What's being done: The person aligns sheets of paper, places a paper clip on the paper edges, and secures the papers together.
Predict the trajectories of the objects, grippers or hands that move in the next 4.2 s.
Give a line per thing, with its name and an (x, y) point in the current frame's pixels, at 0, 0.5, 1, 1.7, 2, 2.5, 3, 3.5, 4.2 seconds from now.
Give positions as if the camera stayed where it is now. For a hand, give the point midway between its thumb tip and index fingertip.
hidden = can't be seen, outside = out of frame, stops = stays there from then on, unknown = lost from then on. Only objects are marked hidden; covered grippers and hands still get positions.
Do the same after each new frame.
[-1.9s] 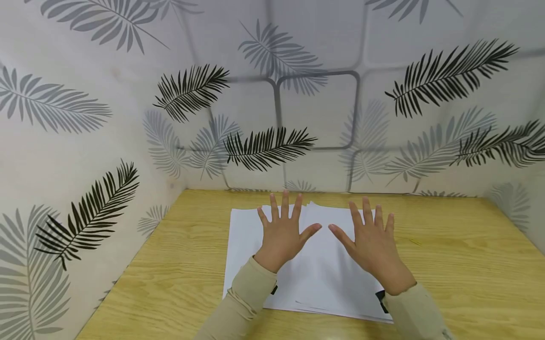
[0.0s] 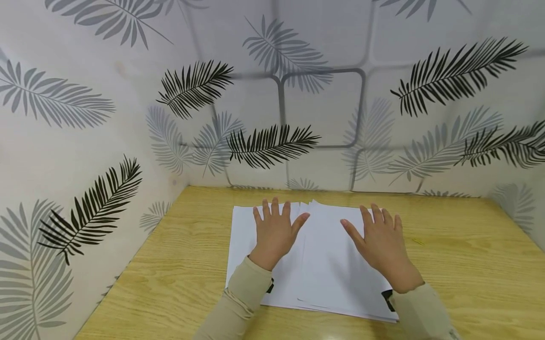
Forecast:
left hand: (297, 205) (291, 205) (283, 204) (270, 203) (265, 204) (257, 204) (253, 206) (251, 209) (249, 216)

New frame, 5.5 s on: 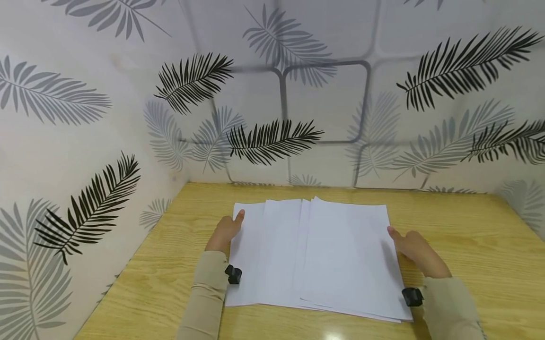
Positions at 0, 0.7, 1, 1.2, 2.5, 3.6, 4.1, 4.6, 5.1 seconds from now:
left hand: (241, 213) (243, 213) (244, 213) (244, 213) (254, 214) (263, 215) (267, 215) (271, 215) (276, 215)

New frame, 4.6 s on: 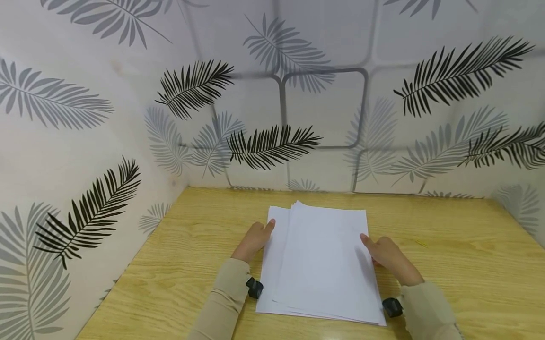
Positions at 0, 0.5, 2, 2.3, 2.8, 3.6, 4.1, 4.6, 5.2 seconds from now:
left hand: (270, 219) (275, 220) (280, 221) (282, 222) (280, 223) (280, 223) (283, 222) (286, 221) (285, 226)

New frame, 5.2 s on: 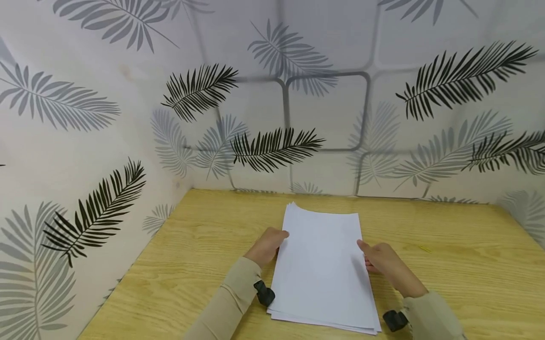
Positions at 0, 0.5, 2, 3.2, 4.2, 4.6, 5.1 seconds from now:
stack of white paper sheets: (324, 264) (324, 263) (328, 250) (334, 217) (338, 203) stops
left hand: (287, 229) (286, 234) (290, 224) (295, 204) (297, 198) (296, 200) (297, 205)
right hand: (355, 244) (355, 245) (359, 240) (369, 213) (371, 207) (369, 208) (365, 211)

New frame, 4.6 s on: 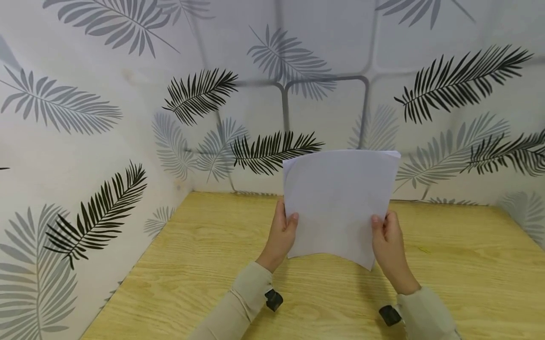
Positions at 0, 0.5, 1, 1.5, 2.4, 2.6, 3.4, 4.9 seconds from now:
stack of white paper sheets: (336, 206) (337, 205) (338, 206) (337, 208) (337, 210) (338, 209) (338, 236) (338, 261)
left hand: (296, 203) (297, 207) (299, 207) (295, 188) (294, 175) (293, 173) (293, 177) (295, 200)
right hand: (368, 210) (364, 213) (363, 207) (368, 195) (375, 182) (376, 181) (373, 184) (368, 209)

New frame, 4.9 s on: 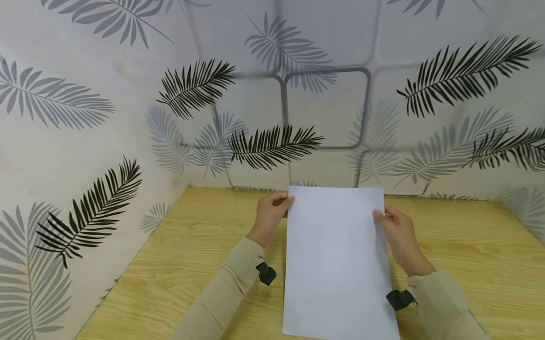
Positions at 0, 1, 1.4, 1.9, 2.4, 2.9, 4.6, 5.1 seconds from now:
right hand: (368, 204) (374, 216) (392, 212) (407, 213) (414, 226) (416, 232) unknown

